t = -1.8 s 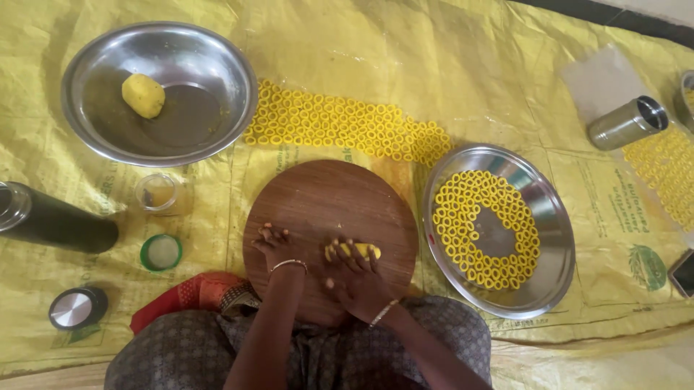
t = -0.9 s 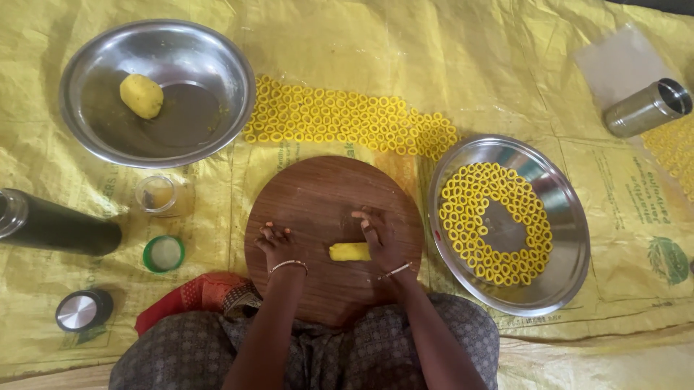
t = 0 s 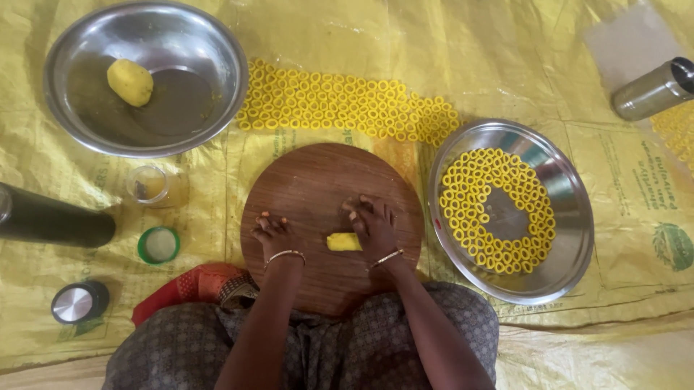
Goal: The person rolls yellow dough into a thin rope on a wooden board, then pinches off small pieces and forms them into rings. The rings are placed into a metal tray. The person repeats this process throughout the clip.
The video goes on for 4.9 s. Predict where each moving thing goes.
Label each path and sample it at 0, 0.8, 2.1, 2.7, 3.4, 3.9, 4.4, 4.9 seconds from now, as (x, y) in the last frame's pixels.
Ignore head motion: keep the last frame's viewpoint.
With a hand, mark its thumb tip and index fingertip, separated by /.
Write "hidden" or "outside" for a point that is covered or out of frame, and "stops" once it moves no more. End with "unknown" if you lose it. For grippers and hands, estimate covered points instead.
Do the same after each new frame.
small yellow dough piece: (346, 242) (345, 244) (339, 243) (364, 202) (399, 187) (403, 174) (357, 202) (353, 217)
left hand: (289, 265)/(285, 235) (285, 267)/(282, 229) (288, 259)/(282, 217) (291, 261)/(282, 218) (289, 263)/(283, 227) (287, 262)/(282, 227) (290, 254)/(280, 218) (292, 254)/(279, 216)
right hand: (353, 219)/(352, 208) (359, 215)/(366, 191) (341, 261)/(343, 231) (353, 222)/(357, 192) (397, 195)/(409, 177) (400, 189)/(415, 170) (362, 210)/(368, 183) (362, 234)/(359, 205)

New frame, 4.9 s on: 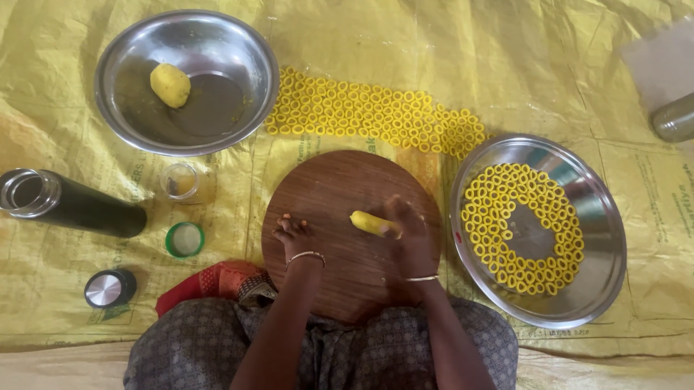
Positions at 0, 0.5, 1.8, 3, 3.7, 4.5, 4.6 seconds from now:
small yellow dough piece: (374, 224) (369, 218) (372, 235) (368, 235) (361, 227) stops
right hand: (383, 241)/(381, 213) (352, 235)/(370, 206) (345, 268)/(359, 235) (384, 249)/(397, 219) (370, 237)/(384, 206) (342, 259)/(345, 228) (347, 258)/(344, 228)

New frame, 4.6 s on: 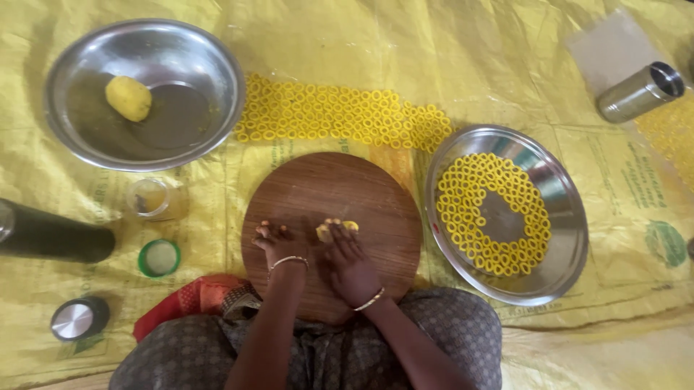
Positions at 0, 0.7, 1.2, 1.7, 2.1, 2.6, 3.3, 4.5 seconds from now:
small yellow dough piece: (337, 229) (335, 231) (330, 231) (320, 231) (329, 233) (338, 225) (363, 225) (360, 215)
left hand: (299, 260)/(281, 224) (296, 257)/(278, 225) (297, 256)/(280, 226) (298, 261)/(282, 227) (296, 261)/(280, 224) (290, 262)/(277, 223) (287, 267)/(277, 224) (285, 267)/(279, 229)
right hand: (328, 260)/(323, 230) (375, 218)/(387, 199) (327, 251)/(350, 219) (316, 265)/(312, 235) (340, 233)/(350, 206) (340, 232)/(348, 210) (385, 217)/(390, 196) (359, 226)/(369, 194)

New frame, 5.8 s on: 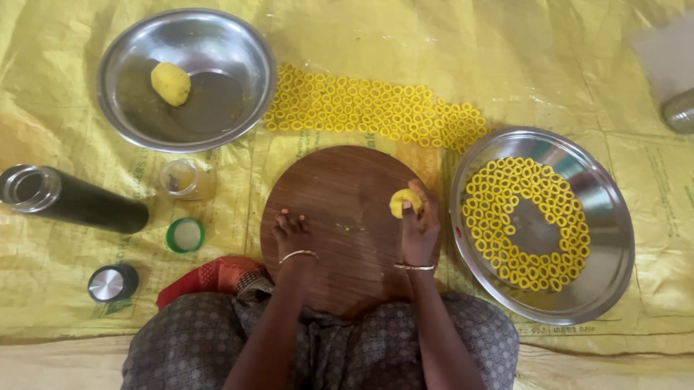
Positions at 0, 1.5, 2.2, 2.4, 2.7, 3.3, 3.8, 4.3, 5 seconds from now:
small yellow dough piece: (406, 203) (417, 221) stops
green jar lid: (184, 235) (335, 228) (368, 216) (362, 211) (368, 182) (345, 247) (348, 206) (340, 246) (345, 221)
left hand: (308, 259)/(300, 212) (324, 262)/(326, 240) (327, 280)/(294, 218) (328, 278)/(297, 218) (329, 279)/(297, 219) (328, 275)/(297, 217) stops
right hand: (404, 200)/(410, 186) (352, 224)/(351, 202) (376, 226)/(371, 207) (371, 217)/(367, 202) (378, 187)/(374, 173) (362, 261)/(351, 245) (364, 214)/(357, 200) (359, 255)/(349, 242) (362, 231)/(356, 215)

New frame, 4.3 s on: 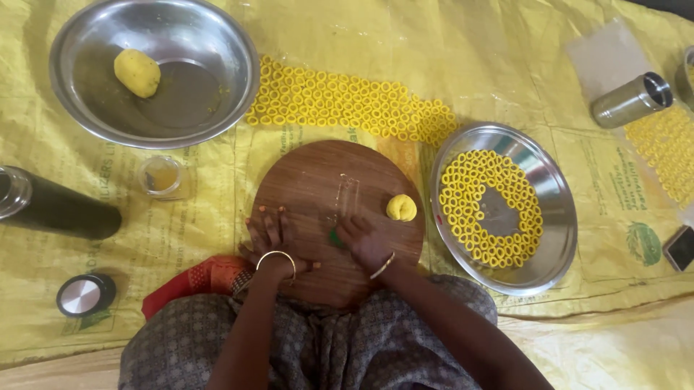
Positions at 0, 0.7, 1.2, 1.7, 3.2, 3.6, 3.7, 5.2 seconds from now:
green jar lid: (336, 236) (338, 212) (348, 181) hidden (347, 206) (328, 235) (332, 224) (331, 207)
right hand: (350, 244)/(340, 232) (350, 220)/(344, 205) (357, 185)/(349, 172) (362, 238)/(352, 223) (359, 214)/(351, 199) (342, 234)/(333, 219) (346, 233)/(338, 216) (338, 215)/(333, 203)

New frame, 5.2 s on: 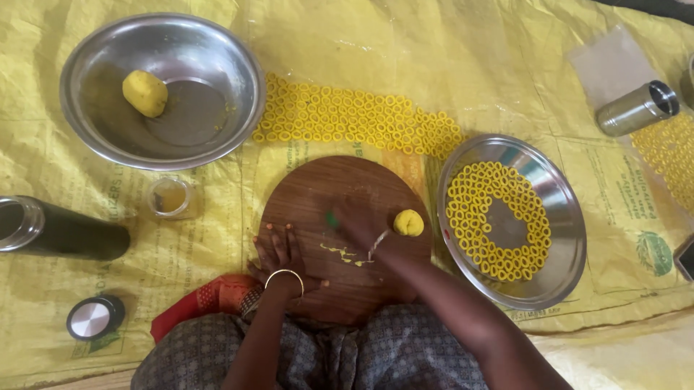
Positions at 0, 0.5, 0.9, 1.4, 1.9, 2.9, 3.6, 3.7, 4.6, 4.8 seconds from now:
green jar lid: (332, 220) (328, 215) (321, 244) (324, 249) (327, 253) hidden hidden hidden (392, 239) (388, 244)
right hand: (340, 228)/(334, 216) (337, 225)/(328, 210) (332, 244)/(327, 234) (341, 244)/(333, 231) (339, 250)/(335, 237) (379, 250)/(367, 231) (375, 253)/(370, 245) (375, 248)/(369, 240) (390, 240)/(391, 223) (387, 240)/(392, 231)

